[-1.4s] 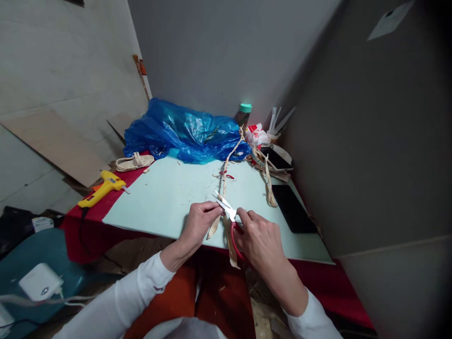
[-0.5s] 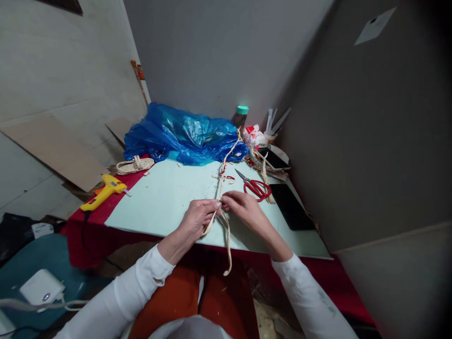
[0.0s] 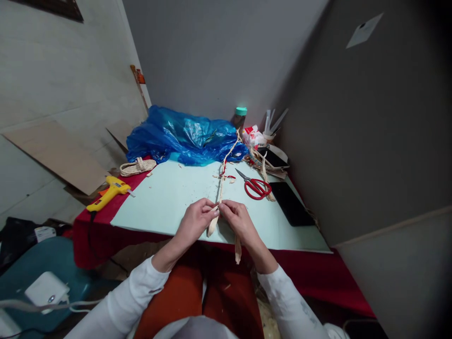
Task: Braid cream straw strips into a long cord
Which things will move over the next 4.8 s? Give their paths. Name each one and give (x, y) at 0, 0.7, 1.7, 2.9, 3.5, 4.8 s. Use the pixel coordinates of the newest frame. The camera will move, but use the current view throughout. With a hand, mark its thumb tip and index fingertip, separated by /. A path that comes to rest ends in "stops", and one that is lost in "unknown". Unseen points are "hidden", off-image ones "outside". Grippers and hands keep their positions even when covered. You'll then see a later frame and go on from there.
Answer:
left hand: (221, 211)/(219, 210) (224, 210)/(222, 216) (225, 208)/(220, 216) (215, 212)/(211, 218) (206, 218)/(206, 227) (223, 206)/(221, 217)

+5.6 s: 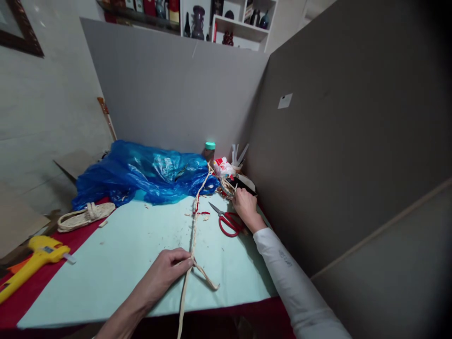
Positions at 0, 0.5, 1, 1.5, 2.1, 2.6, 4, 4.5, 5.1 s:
wide cream straw strip: (235, 192) (253, 185) (219, 264) (174, 313) (153, 321) hidden hidden hidden hidden
left hand: (195, 259)/(197, 271) (196, 262)/(194, 272) (194, 265)/(191, 261) (192, 264)/(188, 261) (190, 272)/(196, 266) (190, 268)/(198, 266) (199, 294)/(200, 287) (199, 263)/(197, 266) (193, 267)/(194, 273)
right hand: (235, 197)/(237, 196) (260, 170)/(256, 171) (214, 221)/(215, 224) (183, 274)/(186, 283) (190, 265)/(190, 286) (190, 259)/(191, 270) (193, 259)/(186, 263) (195, 262)/(194, 258) (203, 282)/(197, 278)

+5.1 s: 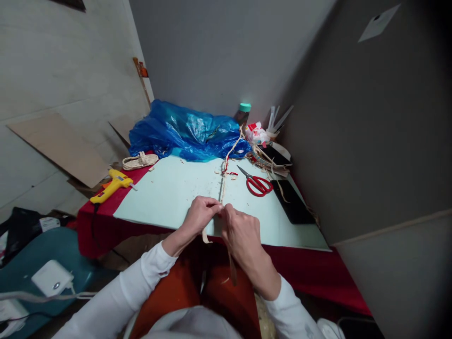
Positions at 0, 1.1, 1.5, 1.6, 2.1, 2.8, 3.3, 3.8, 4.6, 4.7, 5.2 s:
thin cream straw strip: (279, 186) (279, 186) (279, 186) (279, 186) (279, 186) (279, 186) (279, 186) (274, 170) (275, 168) (271, 166) (281, 185)
left hand: (222, 208)/(222, 213) (215, 209)/(217, 205) (211, 209)/(212, 216) (212, 213)/(212, 221) (218, 203)/(213, 212) (225, 207)/(218, 215) (228, 209)/(225, 212) (226, 209)/(225, 213) (219, 207)/(222, 210) (219, 208)/(222, 211) (218, 207)/(217, 212)
right hand: (229, 220)/(224, 217) (219, 207)/(216, 219) (221, 205)/(223, 222) (219, 206)/(218, 221) (224, 204)/(221, 217) (228, 217)/(225, 217) (215, 234)/(217, 222) (278, 174)/(277, 173) (276, 170)/(275, 167) (266, 172)/(263, 169) (235, 188)/(232, 192)

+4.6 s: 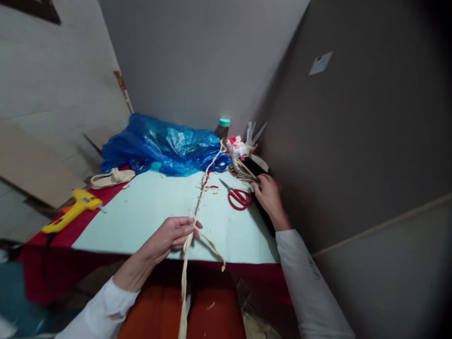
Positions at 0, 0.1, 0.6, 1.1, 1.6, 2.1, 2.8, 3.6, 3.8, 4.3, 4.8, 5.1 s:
braided cream straw cord: (199, 200) (199, 200) (198, 199) (200, 195) (201, 194) (214, 179) (205, 180) (206, 188) (209, 187) (205, 186) (201, 185) (207, 182)
thin cream straw strip: (254, 181) (250, 180) (260, 197) stops
red twist tie: (207, 180) (207, 180) (207, 180) (207, 178) (203, 175) (218, 168) (209, 168) (206, 170) (206, 170) (213, 170) stops
left hand: (196, 228)/(200, 230) (196, 229)/(200, 231) (195, 227)/(195, 232) (197, 222)/(194, 232) (198, 220)/(191, 229) (206, 197)/(205, 204) (211, 170)/(210, 167) (205, 175)/(208, 173) (204, 172)/(204, 175) (211, 168)/(205, 168) (211, 174)/(208, 173) (214, 178)/(211, 174)
right hand: (254, 183)/(253, 180) (244, 187)/(242, 183) (214, 204)/(212, 209) (208, 182)/(205, 177) (199, 177)/(201, 177) (221, 163)/(220, 160) (210, 167)/(208, 174) (208, 169)/(208, 178) (207, 173)/(206, 179) (206, 172)/(204, 176) (212, 168)/(213, 171) (211, 167)/(216, 168)

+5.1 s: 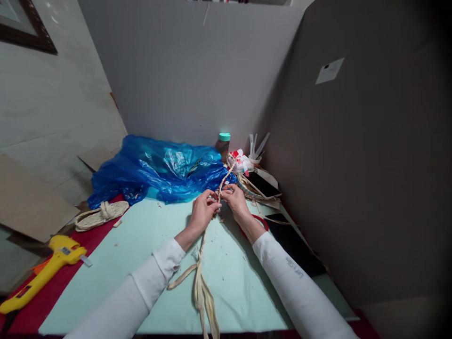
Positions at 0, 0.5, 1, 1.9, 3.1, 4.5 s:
braided cream straw cord: (213, 209) (210, 213) (211, 213) (215, 202) (208, 219) (212, 201)
red twist tie: (219, 193) (218, 184) (220, 184) (216, 194) (208, 192) (196, 192)
left hand: (221, 205)/(217, 199) (217, 203)/(211, 197) (218, 203)/(217, 200) (220, 188)/(217, 190) unknown
right hand: (217, 191)/(222, 190) (212, 195)/(213, 193) (218, 198)/(218, 195) (214, 202)/(217, 205) (207, 196)/(206, 201) (216, 201)/(215, 199)

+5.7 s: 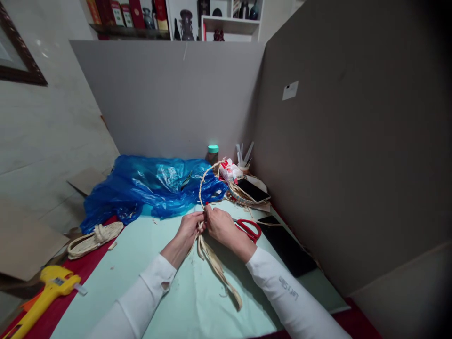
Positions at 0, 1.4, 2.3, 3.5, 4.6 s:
braided cream straw cord: (202, 206) (202, 219) (201, 207) stops
red twist tie: (207, 206) (198, 196) (197, 204) (205, 209) (203, 204)
right hand: (208, 222)/(206, 214) (193, 209)/(191, 197) (209, 213)/(198, 214) (204, 217)/(205, 212) (202, 214)/(206, 215)

